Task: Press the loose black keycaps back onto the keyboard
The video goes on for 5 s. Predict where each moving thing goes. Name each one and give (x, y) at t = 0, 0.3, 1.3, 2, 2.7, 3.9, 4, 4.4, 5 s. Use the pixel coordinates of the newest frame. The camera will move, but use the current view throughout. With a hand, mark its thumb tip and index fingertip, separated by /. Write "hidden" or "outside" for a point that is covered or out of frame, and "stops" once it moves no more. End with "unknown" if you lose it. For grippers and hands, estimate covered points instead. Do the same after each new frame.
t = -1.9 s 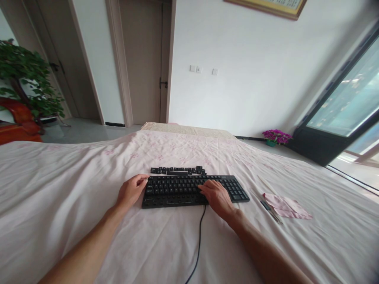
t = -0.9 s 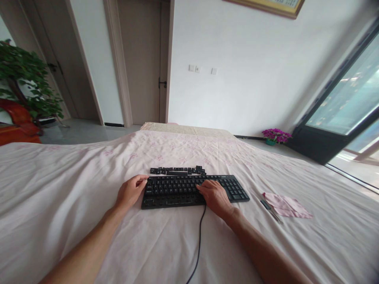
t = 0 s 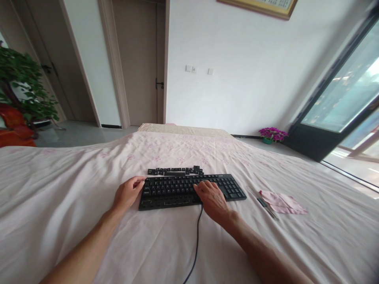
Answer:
black keycap: (198, 167) (198, 167) (198, 167) (198, 167) (199, 164) (187, 163) (182, 168) (171, 189) (170, 192)
left hand: (143, 182)/(145, 180) (143, 183)/(145, 180) (142, 182)/(145, 180) (153, 187)/(149, 177) (147, 183)/(148, 177) (147, 182)/(150, 177) (150, 183)/(153, 176) (169, 195)/(169, 185) (168, 194)/(169, 191)
right hand: (203, 195)/(194, 188) (202, 196)/(194, 189) (202, 192)/(195, 190) (197, 196)/(189, 191) (201, 165)/(197, 164) (188, 162)/(187, 159) (183, 167)/(182, 164) (174, 189)/(173, 184) (173, 194)/(172, 186)

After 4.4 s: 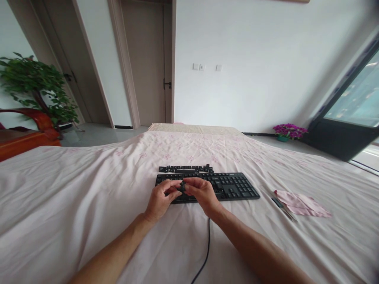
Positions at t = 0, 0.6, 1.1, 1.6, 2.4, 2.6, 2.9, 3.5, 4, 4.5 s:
left hand: (181, 191)/(180, 181) (180, 191)/(181, 187) (180, 192)/(180, 188) (182, 195)/(182, 191) (183, 193)/(179, 187) (185, 195)/(181, 189) (184, 195)/(185, 191) (182, 195)/(181, 190) (183, 194)/(182, 189) (182, 192)/(180, 187)
right hand: (185, 186)/(184, 181) (185, 190)/(184, 183) (185, 191)/(182, 188) (184, 191)/(183, 193) (185, 191)/(184, 191) (184, 191)/(185, 192) (184, 190)/(184, 193) (183, 194)/(183, 194) (184, 194)/(184, 194) (185, 192)/(186, 191)

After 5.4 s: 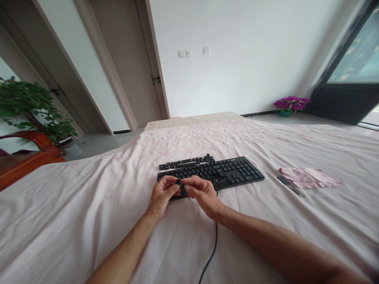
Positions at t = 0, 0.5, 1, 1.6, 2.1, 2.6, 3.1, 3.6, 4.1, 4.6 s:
black keycap: (179, 182) (178, 181) (177, 181) (184, 185) (183, 185) (185, 187) (210, 157) (212, 173) stops
left hand: (179, 186)/(175, 181) (178, 185)/(174, 180) (178, 184)/(176, 181) (184, 189)/(188, 190) (183, 186)/(185, 188) (185, 188)/(188, 192) (156, 172)/(160, 170) (159, 179)/(160, 174) stops
right hand: (185, 188)/(182, 183) (184, 190)/(180, 184) (183, 191)/(180, 185) (186, 185)/(185, 187) (185, 188)/(181, 184) (186, 189)/(186, 191) (212, 157)/(208, 156) (214, 174)/(210, 174) (212, 176)/(212, 178) (213, 176)/(213, 178)

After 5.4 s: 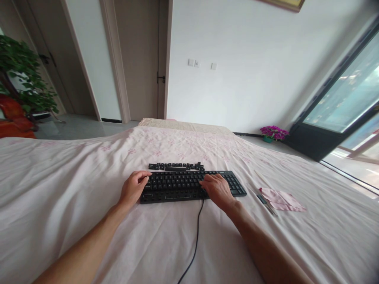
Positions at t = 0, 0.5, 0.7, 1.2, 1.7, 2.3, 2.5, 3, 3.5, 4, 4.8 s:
black keycap: (199, 163) (199, 163) (199, 163) (199, 163) (199, 163) (198, 159) (193, 165) (177, 187) stops
left hand: (147, 178)/(151, 175) (147, 178)/(151, 175) (146, 178)/(151, 175) (147, 178)/(151, 175) (147, 177)/(151, 175) (147, 177)/(151, 175) (149, 176)/(152, 172) (174, 188)/(173, 187) (174, 189)/(171, 186) (176, 189)/(174, 187) (176, 190)/(176, 185)
right hand: (202, 185)/(202, 188) (203, 185)/(203, 189) (206, 187)/(201, 187) (211, 183)/(202, 181) (205, 160)/(204, 163) (200, 158)/(200, 159) (195, 163)/(194, 165) (181, 184)/(178, 187) (181, 189)/(174, 186) (178, 190)/(174, 186) (181, 188)/(178, 194)

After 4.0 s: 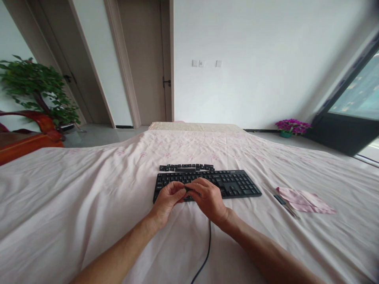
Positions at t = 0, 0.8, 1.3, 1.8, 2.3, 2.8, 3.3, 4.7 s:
right hand: (188, 191)/(184, 187) (190, 189)/(188, 195) (187, 195)/(187, 199) (188, 196)/(187, 199) (189, 195)/(188, 198) (189, 195)/(190, 198) (188, 195)/(190, 200) (188, 196)/(186, 192)

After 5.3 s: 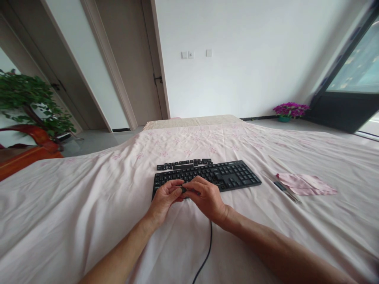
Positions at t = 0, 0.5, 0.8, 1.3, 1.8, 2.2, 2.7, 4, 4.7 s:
black keycap: (184, 189) (184, 188) (213, 161) (215, 176) (214, 178) (213, 178) hidden hidden hidden
left hand: (182, 189)/(182, 183) (182, 189)/(183, 182) (157, 174)/(159, 171) (157, 178)/(155, 172) unknown
right hand: (185, 192)/(182, 186) (187, 188)/(183, 186) (214, 163)/(211, 161) (216, 176)/(214, 174) (215, 178)/(213, 176) (215, 179)/(213, 179) (219, 182)/(213, 182) (216, 179)/(214, 178) (215, 179)/(213, 179)

